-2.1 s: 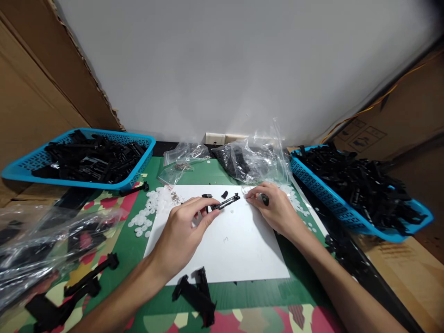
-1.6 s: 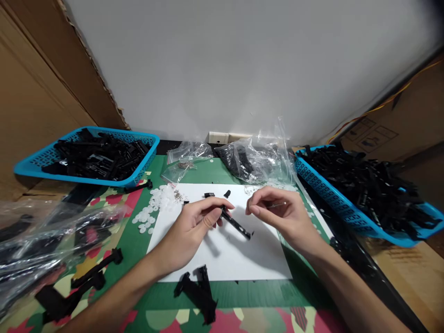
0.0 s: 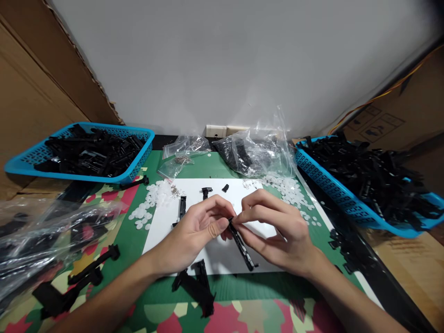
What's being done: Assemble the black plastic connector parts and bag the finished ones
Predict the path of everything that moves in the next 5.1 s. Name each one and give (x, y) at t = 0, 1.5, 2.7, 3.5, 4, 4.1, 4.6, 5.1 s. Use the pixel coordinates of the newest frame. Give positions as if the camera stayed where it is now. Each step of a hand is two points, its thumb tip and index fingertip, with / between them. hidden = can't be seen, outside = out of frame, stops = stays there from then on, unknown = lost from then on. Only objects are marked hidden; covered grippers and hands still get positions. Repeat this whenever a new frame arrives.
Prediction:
long black plastic connector part: (241, 246) (233, 220) (228, 207) stops
left hand: (233, 218)/(235, 219) (228, 212)/(229, 209) (225, 223)/(225, 223) (225, 225)/(225, 226) (224, 223)/(226, 225) stops
right hand: (242, 223)/(236, 226) (243, 223)/(238, 215) (236, 222)/(229, 224) (237, 222)/(230, 226) (235, 222)/(227, 227) (235, 223)/(227, 227) (235, 224)/(226, 228) (240, 220)/(230, 211)

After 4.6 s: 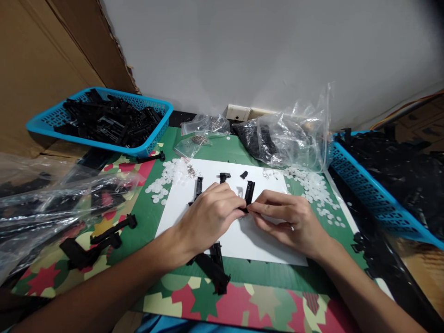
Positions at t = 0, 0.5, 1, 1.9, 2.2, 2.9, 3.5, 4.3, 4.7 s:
long black plastic connector part: (249, 195) (250, 196) (248, 203) (248, 203) (250, 203) (248, 207) (248, 206) stops
thin metal pin tool: hidden hidden hidden hidden (280, 188) (262, 189) (266, 189) (263, 188) (274, 182)
right hand: (257, 212)/(246, 214) (262, 208)/(252, 198) (262, 205)/(252, 205) (259, 206)/(259, 217) (266, 195)/(265, 210) (252, 195)/(254, 208) (254, 195)/(251, 206) (255, 195)/(252, 207) (262, 189)/(257, 203)

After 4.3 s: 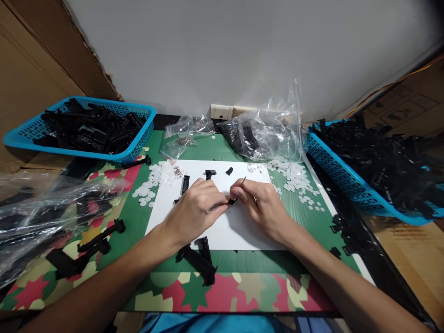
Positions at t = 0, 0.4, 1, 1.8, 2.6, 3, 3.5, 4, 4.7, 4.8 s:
long black plastic connector part: (231, 201) (231, 198) (230, 199) (240, 191) (329, 128) (323, 143) (404, 135) hidden hidden hidden
long black plastic connector part: (210, 175) (210, 175) (210, 175) (210, 175) (210, 175) (210, 175) (210, 175) (210, 175) (224, 179) (225, 180)
thin metal pin tool: (243, 181) (251, 175) (244, 177) (274, 166) hidden hidden hidden hidden hidden hidden
left hand: (228, 202)/(226, 208) (227, 201)/(226, 205) (226, 201)/(226, 206) (225, 195)/(230, 189) (218, 185)/(224, 176) (218, 187)/(226, 184) (214, 184)/(222, 178) (202, 176)/(200, 180) (208, 181)/(215, 183) (207, 181)/(215, 184)
right hand: (235, 189)/(235, 201) (240, 183)/(238, 197) (236, 186)/(238, 200) (262, 170)/(255, 187) (347, 137)/(342, 131) (350, 148)/(350, 141) (419, 132)/(409, 132) (264, 180)/(256, 179) (241, 184)/(236, 172) (242, 184)/(236, 177)

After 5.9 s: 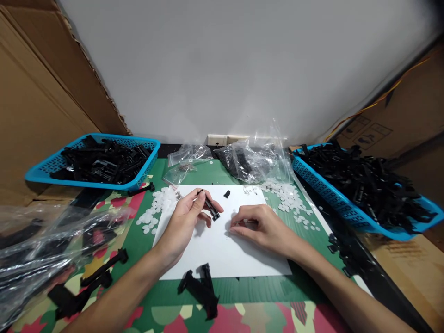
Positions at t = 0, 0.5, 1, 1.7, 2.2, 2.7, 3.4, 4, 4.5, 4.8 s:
long black plastic connector part: (210, 207) (207, 209) (219, 216) (217, 212) (216, 213) (218, 222) stops
thin metal pin tool: (244, 223) (240, 227) (237, 221) (240, 223) (237, 235) (234, 249) (237, 252) stops
left hand: (208, 190)/(213, 202) (213, 192)/(215, 203) (234, 215)/(234, 224) (235, 217)/(228, 219) (220, 200)/(228, 218) (223, 205)/(223, 224) (224, 208)/(222, 226) (223, 208)/(224, 227) (218, 202)/(223, 220) (218, 203)/(223, 221)
right hand: (232, 228)/(232, 231) (231, 232)/(233, 237) (235, 222)/(230, 224) (240, 223)/(231, 220) (240, 218)/(234, 220) (235, 236)/(227, 236) (245, 241)/(229, 235) (237, 237)/(224, 237) stops

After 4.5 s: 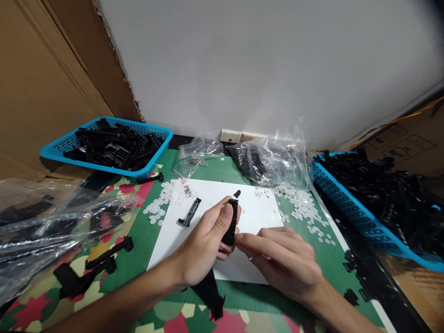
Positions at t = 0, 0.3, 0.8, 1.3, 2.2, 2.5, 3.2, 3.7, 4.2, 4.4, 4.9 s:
long black plastic connector part: (231, 223) (231, 223) (233, 223) (229, 221) (246, 213) (246, 214) (245, 220) (244, 223) (242, 222) stops
thin metal pin tool: (250, 258) (248, 258) (245, 262) (249, 264) (257, 223) (256, 225) (252, 220) (249, 215) (258, 204) (257, 205) (255, 209)
left hand: (235, 202)/(236, 221) (234, 203)/(236, 222) (237, 206)/(238, 224) (235, 202)/(233, 220) (239, 213)/(240, 197) (235, 223)/(236, 207) (235, 226)/(239, 226) (236, 226)/(241, 227) (237, 227)/(240, 227) (237, 228)/(241, 227) (233, 226)/(239, 227)
right hand: (253, 241)/(241, 238) (250, 243)/(239, 241) (250, 246)/(238, 241) (251, 243)/(239, 230) (269, 216)/(255, 213) (262, 218)/(254, 217) (257, 207)/(253, 222) (251, 206)/(251, 219) (252, 209)/(250, 220) (251, 210)/(250, 222) (251, 216)/(247, 225)

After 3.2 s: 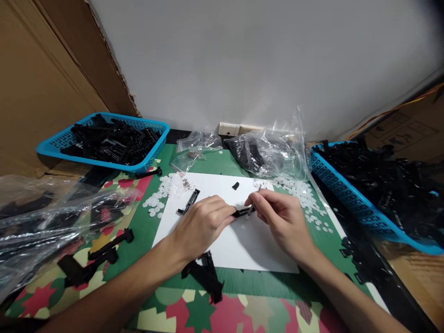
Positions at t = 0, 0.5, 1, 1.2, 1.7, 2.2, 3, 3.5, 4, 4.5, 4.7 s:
long black plastic connector part: (243, 211) (241, 213) (240, 213) (239, 212) (238, 212) (247, 196) (440, 156) hidden hidden hidden hidden
long black plastic connector part: (210, 269) (210, 269) (210, 269) (210, 269) (210, 269) (210, 269) (210, 269) (210, 269) (227, 248) (242, 218) (237, 209)
thin metal pin tool: (250, 210) (246, 206) (255, 195) (254, 195) (252, 200) (285, 181) hidden hidden (241, 235) (268, 231) (269, 214)
left hand: (233, 216)/(237, 217) (234, 217)/(239, 218) (235, 217)/(238, 217) (235, 218)/(239, 218) (231, 217)/(237, 218) (230, 206)/(235, 196) (225, 205)/(235, 197) (216, 192)/(227, 189) (223, 194)/(231, 193) (243, 216)/(245, 206) (237, 207)/(233, 201)
right hand: (253, 197)/(251, 212) (249, 197)/(249, 210) (249, 199)/(248, 210) (248, 200)/(247, 212) (248, 206)/(245, 216) (282, 184)/(275, 190) (443, 156)/outside (248, 227)/(240, 222) (234, 228)/(228, 229) (259, 214)/(248, 209) (251, 212)/(247, 196)

